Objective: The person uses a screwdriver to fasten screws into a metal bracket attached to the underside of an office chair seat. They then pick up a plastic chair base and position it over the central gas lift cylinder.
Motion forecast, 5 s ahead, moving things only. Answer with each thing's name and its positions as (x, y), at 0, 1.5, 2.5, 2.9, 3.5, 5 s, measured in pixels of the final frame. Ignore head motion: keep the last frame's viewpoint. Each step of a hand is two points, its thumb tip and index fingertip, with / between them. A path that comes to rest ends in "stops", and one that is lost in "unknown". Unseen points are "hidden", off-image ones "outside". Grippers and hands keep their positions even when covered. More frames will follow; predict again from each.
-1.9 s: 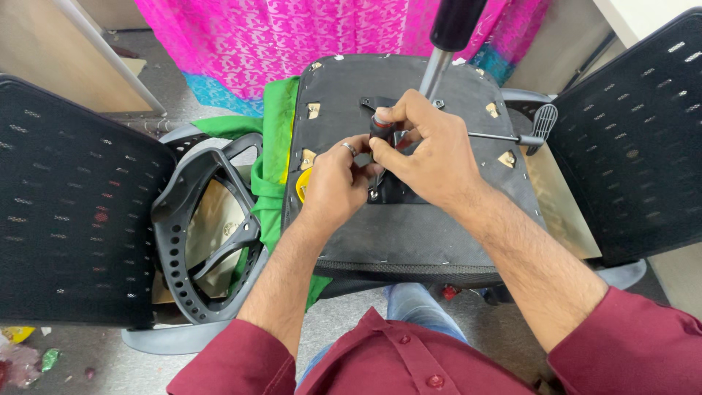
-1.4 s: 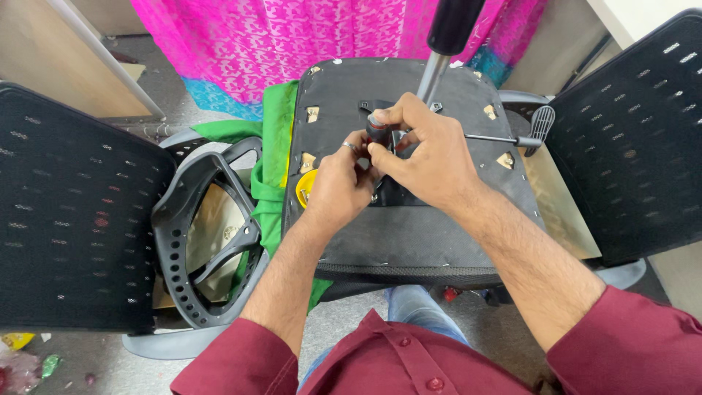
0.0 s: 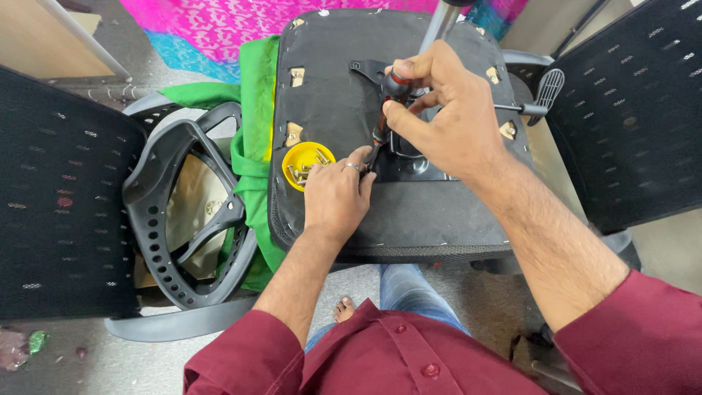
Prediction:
left hand: (371, 176)/(366, 150) (370, 175)/(366, 153) (374, 169)/(367, 164) stops
right hand: (393, 111)/(410, 80) (359, 120)/(382, 92) (369, 119)/(393, 94) (360, 125)/(391, 104) (366, 122)/(390, 97) (373, 120)/(396, 94)

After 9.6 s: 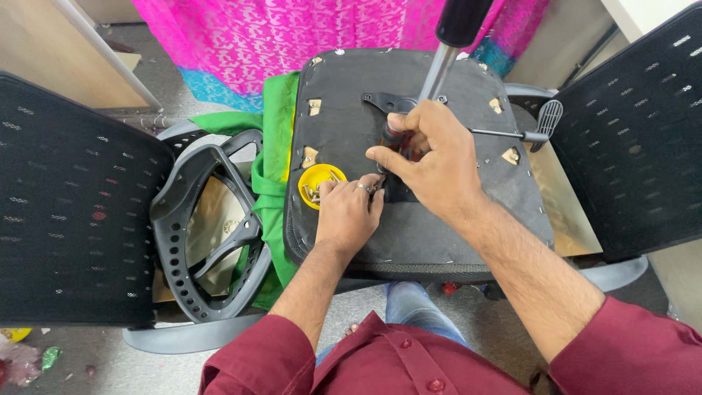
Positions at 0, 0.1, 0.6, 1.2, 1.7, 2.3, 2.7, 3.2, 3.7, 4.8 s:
right hand: (376, 155)/(400, 127) (377, 154)/(400, 124) (378, 150)/(403, 125) (381, 147)/(396, 115) (377, 151)/(399, 118) (380, 151)/(392, 111) (377, 144)/(390, 109) (378, 146)/(391, 112) (379, 151)/(393, 113) (380, 152)/(397, 118)

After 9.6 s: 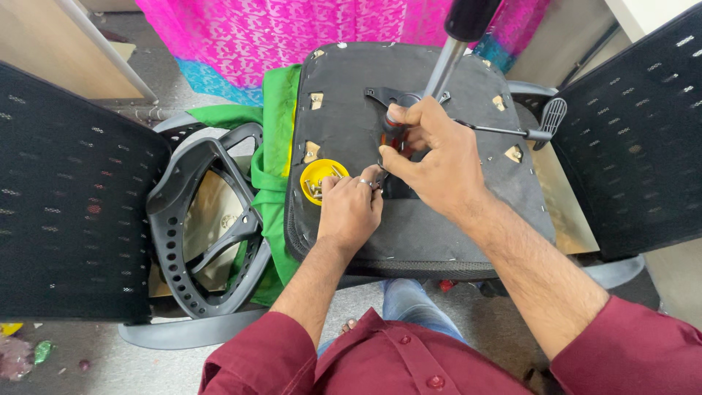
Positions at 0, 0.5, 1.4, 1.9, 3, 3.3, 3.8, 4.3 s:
left hand: (378, 190)/(378, 170) (379, 191)/(381, 171) (387, 182)/(381, 172) (388, 177)/(376, 175) (389, 180)/(377, 162) (388, 177)/(379, 168) (385, 178)/(378, 161) (382, 179)/(379, 161)

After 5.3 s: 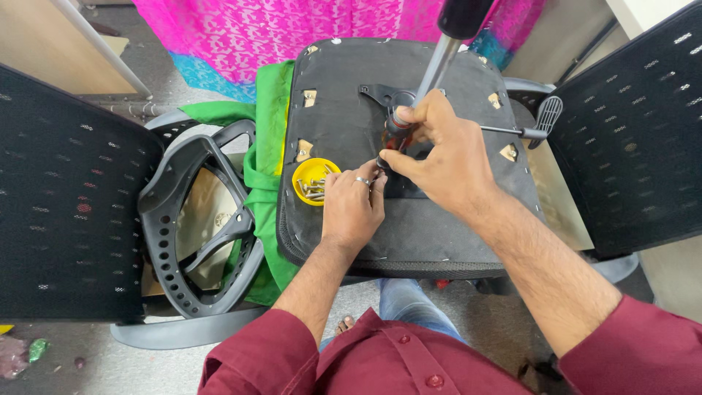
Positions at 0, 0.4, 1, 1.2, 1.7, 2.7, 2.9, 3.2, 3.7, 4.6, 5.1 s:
black and red screwdriver: (396, 134) (400, 132) (392, 134) (385, 137) (381, 141) (388, 140) (389, 140) (388, 144) (441, 157) (456, 154) (541, 131)
silver screw: hidden hidden hidden hidden hidden (300, 157) hidden hidden hidden (377, 149) (460, 127)
left hand: (382, 179)/(378, 163) (380, 179)/(379, 165) (333, 176)/(337, 152) (319, 180)/(314, 183) (313, 185)/(315, 175) (292, 161)/(293, 155) (293, 170)/(296, 160) (325, 174)/(316, 172) (319, 170)/(314, 170) (374, 149)/(378, 147) (474, 126)/(461, 120)
right hand: (387, 155)/(413, 120) (378, 150)/(415, 117) (376, 147)/(416, 116) (368, 153)/(402, 120) (366, 154)/(397, 122) (372, 155)/(412, 126) (373, 153)/(412, 124) (370, 154)/(414, 130) (426, 168)/(477, 139) (442, 167)/(484, 142) (526, 146)/(568, 113)

